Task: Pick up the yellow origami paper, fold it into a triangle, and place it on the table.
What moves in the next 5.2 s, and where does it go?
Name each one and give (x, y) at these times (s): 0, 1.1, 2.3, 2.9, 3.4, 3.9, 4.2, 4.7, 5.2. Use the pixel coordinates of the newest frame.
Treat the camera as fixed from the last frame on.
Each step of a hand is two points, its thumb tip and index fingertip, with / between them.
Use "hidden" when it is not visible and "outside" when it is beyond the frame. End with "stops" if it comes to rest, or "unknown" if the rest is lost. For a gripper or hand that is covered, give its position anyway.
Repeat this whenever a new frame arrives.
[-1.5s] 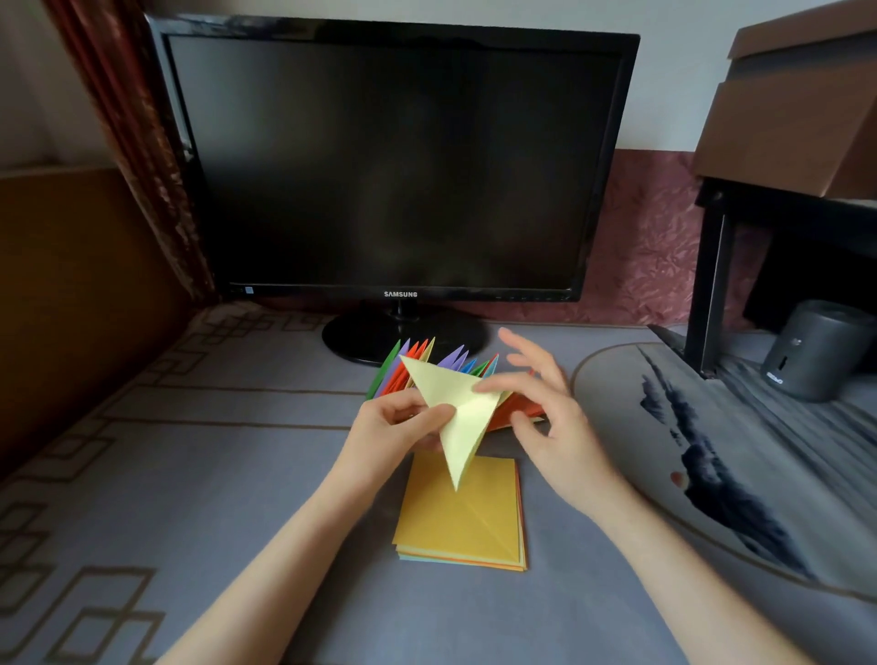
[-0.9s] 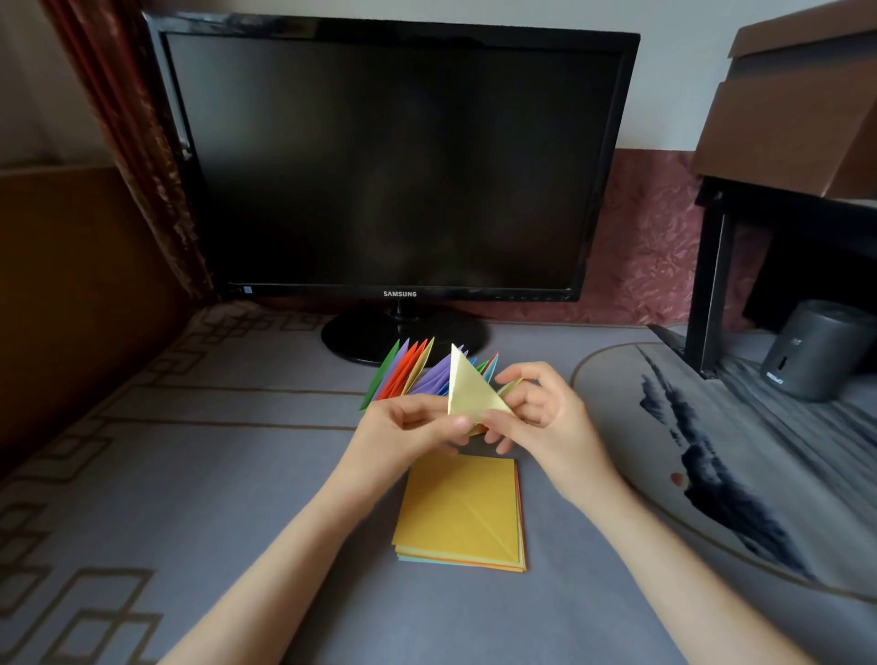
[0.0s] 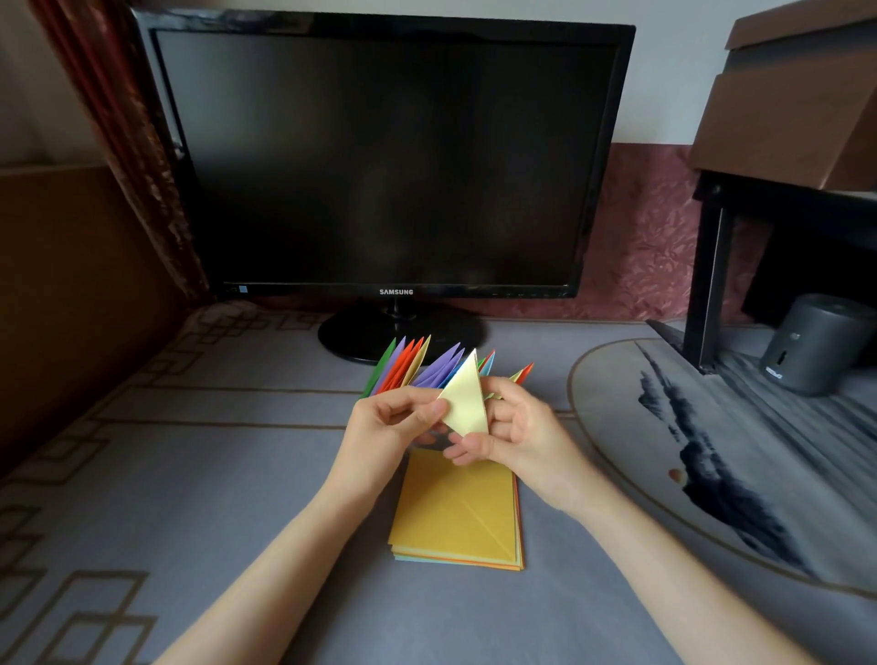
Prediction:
pale yellow origami paper: (466, 398) (452, 436) (566, 373) (534, 402) stops
golden yellow origami paper: (455, 505) (455, 505) (455, 505) (451, 498) (451, 484) (450, 425) (449, 425) (467, 404) (467, 410)
left hand: (445, 404)/(457, 399) (442, 401)/(447, 406) (458, 436)/(456, 430) (467, 484)/(460, 443) (459, 449)/(443, 387) (440, 411)/(433, 402) (440, 410)/(436, 402) (460, 392)/(465, 390) (461, 435)/(459, 414)
right hand: (455, 440)/(456, 386) (476, 415)/(457, 413) (607, 373)/(595, 362) (567, 378)/(551, 378) (469, 441)/(467, 429) (531, 417)/(474, 393) (489, 443)/(458, 425) (484, 416)/(478, 404) (482, 420)/(483, 396)

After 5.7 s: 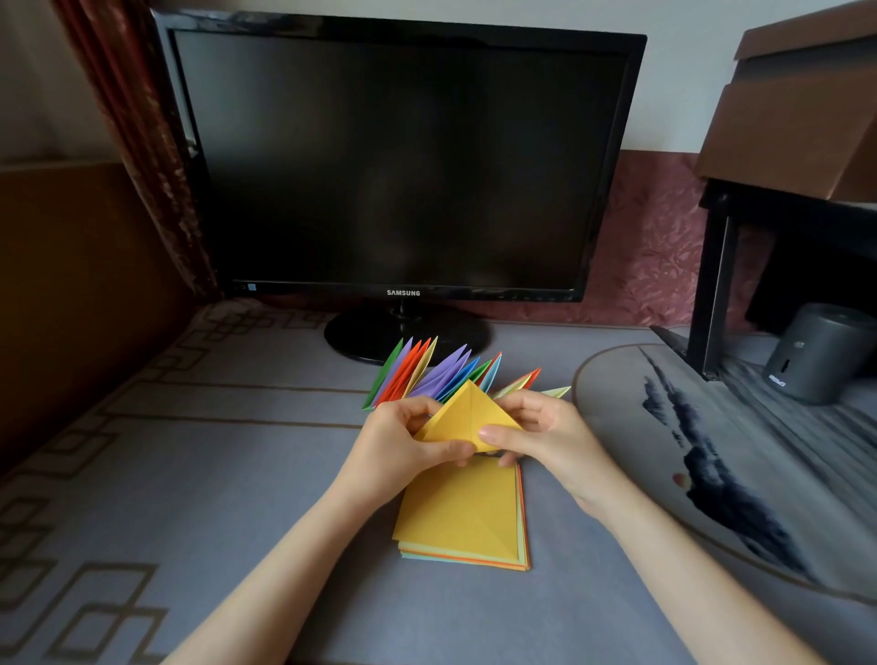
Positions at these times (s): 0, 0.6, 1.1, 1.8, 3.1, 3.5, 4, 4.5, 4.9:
golden yellow origami paper: (469, 417) (478, 416) (489, 406) (472, 397) (446, 383) (443, 393) (473, 396) (483, 405) (477, 402)
left hand: (477, 443)/(460, 426) (468, 440)/(449, 432) (444, 416)/(444, 398) (465, 415)/(452, 425) (434, 389)/(426, 396) (427, 390)/(427, 379) (453, 403)/(467, 406) (470, 429)/(469, 418) (463, 418)/(461, 406)
right hand: (478, 431)/(478, 415) (479, 431)/(484, 422) (491, 418)/(491, 412) (474, 416)/(475, 404) (474, 447)/(473, 382) (534, 410)/(493, 359) (484, 417)/(481, 410) (470, 438)/(475, 417) (470, 438)/(471, 423)

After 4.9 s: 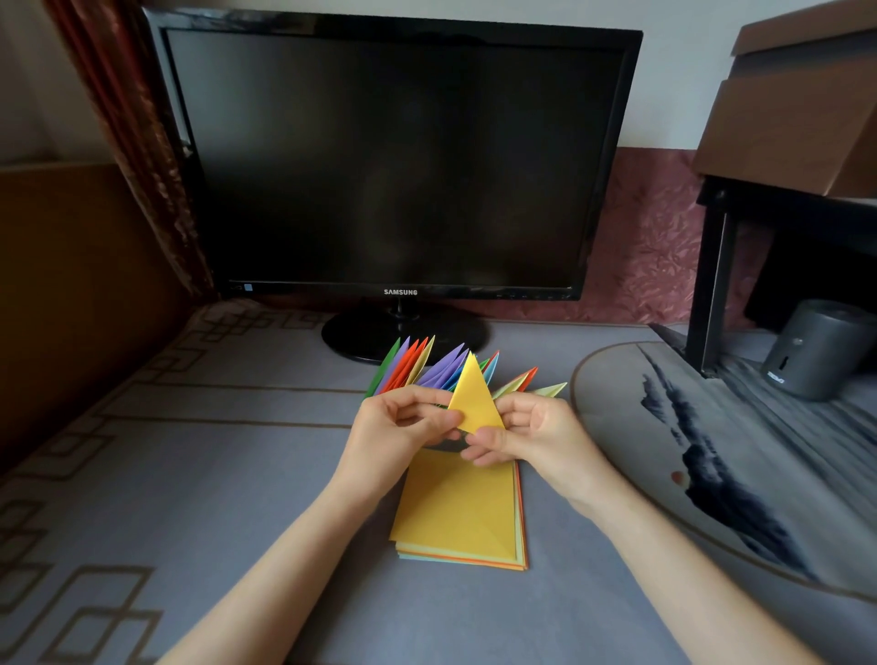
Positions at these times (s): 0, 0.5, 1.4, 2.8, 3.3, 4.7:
golden yellow origami paper: (474, 402) (461, 410) (463, 438) (550, 414) (565, 388) (565, 388)
golden yellow origami paper: (456, 505) (456, 505) (456, 505) (453, 501) (451, 490) (460, 410)
left hand: (460, 418)/(459, 406) (437, 401)/(450, 392) (459, 411)/(462, 411) (475, 489)/(474, 445) (475, 476)/(473, 431) (445, 386)/(469, 410)
right hand: (468, 437)/(469, 422) (476, 450)/(455, 405) (484, 406)/(473, 417) (579, 392)/(569, 399) (591, 363)/(570, 349) (478, 432)/(475, 422)

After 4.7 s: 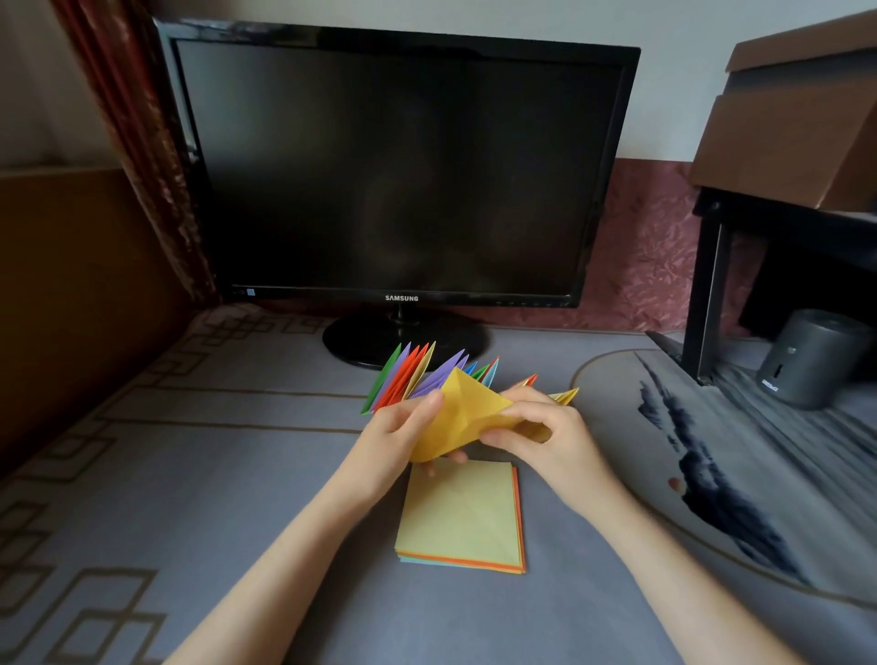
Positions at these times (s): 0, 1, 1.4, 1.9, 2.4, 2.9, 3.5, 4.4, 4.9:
golden yellow origami paper: (462, 415) (478, 415) (489, 404) (476, 402) (468, 396) (460, 392) (455, 405) (477, 407) (478, 408)
left hand: (446, 392)/(469, 415) (466, 438)/(459, 421) (427, 390)/(439, 353) (477, 430)/(463, 401) (461, 419)/(442, 392) (453, 408)/(437, 406) (443, 405)/(447, 394) (475, 436)/(474, 416) (468, 428)/(468, 416)
right hand: (478, 437)/(476, 427) (479, 432)/(490, 424) (490, 418)/(493, 413) (479, 420)/(478, 414) (471, 436)/(476, 398) (467, 439)/(479, 392) (525, 411)/(487, 377) (480, 425)/(494, 387) (474, 439)/(478, 400)

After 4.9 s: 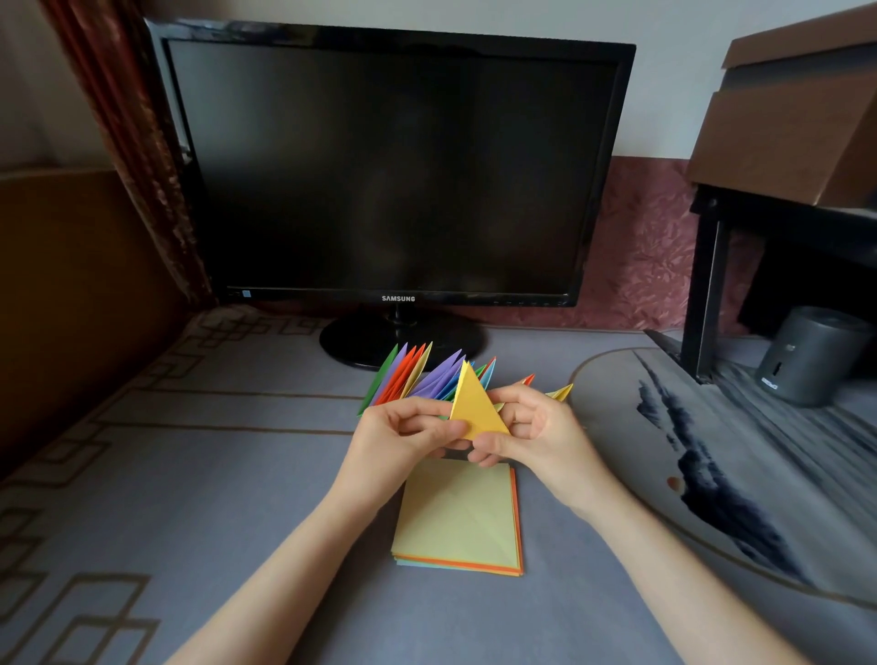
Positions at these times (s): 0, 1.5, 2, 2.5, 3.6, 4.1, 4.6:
golden yellow origami paper: (474, 409) (467, 454) (471, 440) (470, 434) (560, 431) (593, 405) (593, 405)
pale yellow origami paper: (456, 513) (456, 513) (456, 513) (456, 513) (455, 505) (452, 494) (463, 438)
left hand: (465, 429)/(464, 417) (462, 422)/(468, 423) (471, 439)/(468, 429) (467, 433)/(468, 421) (477, 498)/(474, 447) (462, 461)/(463, 409) (462, 431)/(449, 404)
right hand: (471, 440)/(475, 401) (470, 421)/(473, 424) (482, 426)/(483, 427) (488, 426)/(515, 446) (578, 408)/(565, 416) (575, 363)/(551, 355) (492, 412)/(493, 409)

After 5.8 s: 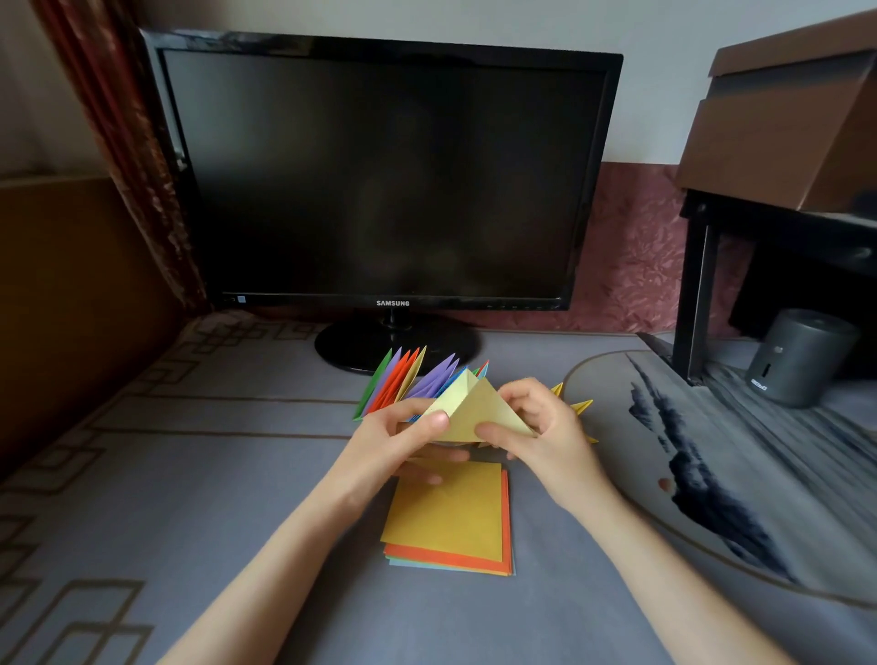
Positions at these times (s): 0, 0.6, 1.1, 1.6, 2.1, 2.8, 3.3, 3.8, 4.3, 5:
pale yellow origami paper: (474, 410) (466, 422) (465, 421) (475, 412) (468, 403) (464, 385) (431, 395) (443, 423) (461, 407) (465, 410)
left hand: (452, 417)/(461, 406) (467, 444)/(455, 428) (466, 446)/(450, 437) (439, 429)/(456, 406) (429, 417)/(436, 406) (410, 366)/(419, 362) (436, 411)/(432, 408) (449, 423)/(457, 417) (438, 400)/(472, 422) (450, 423)/(460, 425)
right hand: (475, 429)/(488, 405) (468, 434)/(483, 435) (462, 445)/(469, 428) (480, 431)/(480, 421) (492, 426)/(494, 421) (495, 416)/(490, 409) (457, 440)/(457, 417) (474, 444)/(455, 427) (476, 424)/(481, 404) (457, 443)/(464, 421)

